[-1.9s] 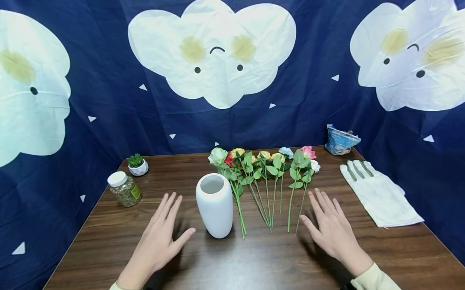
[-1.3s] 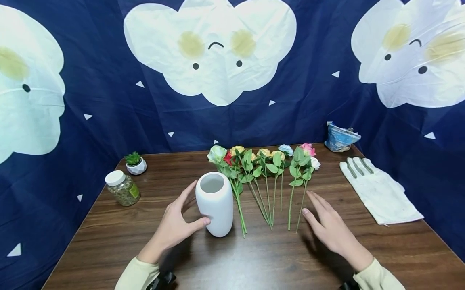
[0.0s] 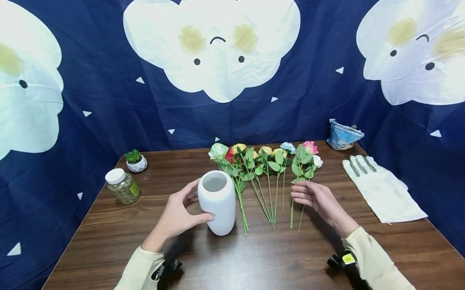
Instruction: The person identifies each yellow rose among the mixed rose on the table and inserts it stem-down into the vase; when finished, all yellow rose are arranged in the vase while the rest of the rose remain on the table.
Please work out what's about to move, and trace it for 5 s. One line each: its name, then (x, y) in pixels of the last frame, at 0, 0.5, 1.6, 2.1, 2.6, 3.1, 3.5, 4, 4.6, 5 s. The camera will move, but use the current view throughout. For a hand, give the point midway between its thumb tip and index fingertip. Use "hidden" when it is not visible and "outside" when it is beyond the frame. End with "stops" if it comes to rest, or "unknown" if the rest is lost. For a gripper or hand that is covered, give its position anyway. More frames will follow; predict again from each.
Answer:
right hand: (295, 182) (291, 174) (282, 176) (279, 179) (276, 181) stops

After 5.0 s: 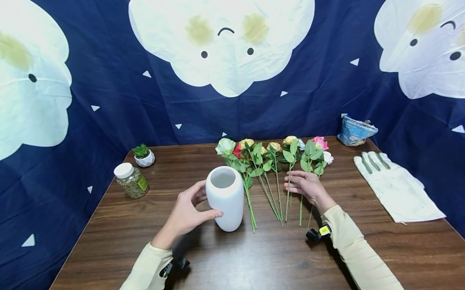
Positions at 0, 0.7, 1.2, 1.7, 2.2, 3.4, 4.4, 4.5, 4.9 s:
yellow rose: (291, 165) (292, 161) (300, 154) (308, 151) (316, 151) (334, 148) stops
right hand: (282, 176) (282, 171) (287, 165) (294, 162) (298, 160) (313, 151) stops

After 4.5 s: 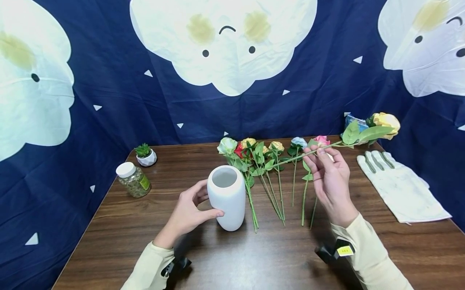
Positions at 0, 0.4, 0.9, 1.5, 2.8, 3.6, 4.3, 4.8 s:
yellow rose: (339, 144) (339, 145) (339, 146) (331, 150) (297, 136) (267, 130) (252, 126) (240, 125)
right hand: (315, 148) (315, 149) (314, 151) (306, 154) (271, 149) (246, 149) (233, 146) (225, 147)

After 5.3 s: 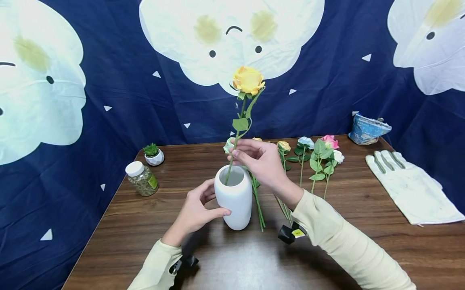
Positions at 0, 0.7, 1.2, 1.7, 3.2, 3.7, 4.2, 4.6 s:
yellow rose: (239, 126) (229, 130) (228, 131) (223, 135) (223, 174) stops
right hand: (227, 148) (221, 154) (221, 157) (217, 160) (310, 136) (305, 141) (300, 149) (294, 157)

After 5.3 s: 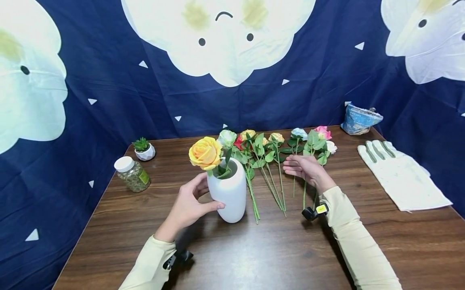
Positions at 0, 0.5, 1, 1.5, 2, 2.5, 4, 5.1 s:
yellow rose: (279, 160) (279, 160) (279, 160) (279, 159) (288, 148) (294, 138) (292, 105) (264, 96)
right hand: (283, 158) (277, 165) (274, 167) (274, 166) (281, 156) (285, 148) (278, 116) (248, 113)

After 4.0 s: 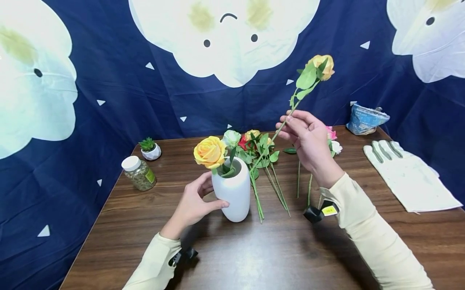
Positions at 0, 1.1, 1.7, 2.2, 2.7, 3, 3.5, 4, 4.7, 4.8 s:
yellow rose: (296, 105) (268, 96) (253, 111) (247, 116) (245, 120) (240, 124) (233, 149) stops
right hand: (282, 116) (252, 113) (239, 129) (235, 136) (233, 140) (231, 144) (237, 152) (288, 132) (271, 157) (270, 159)

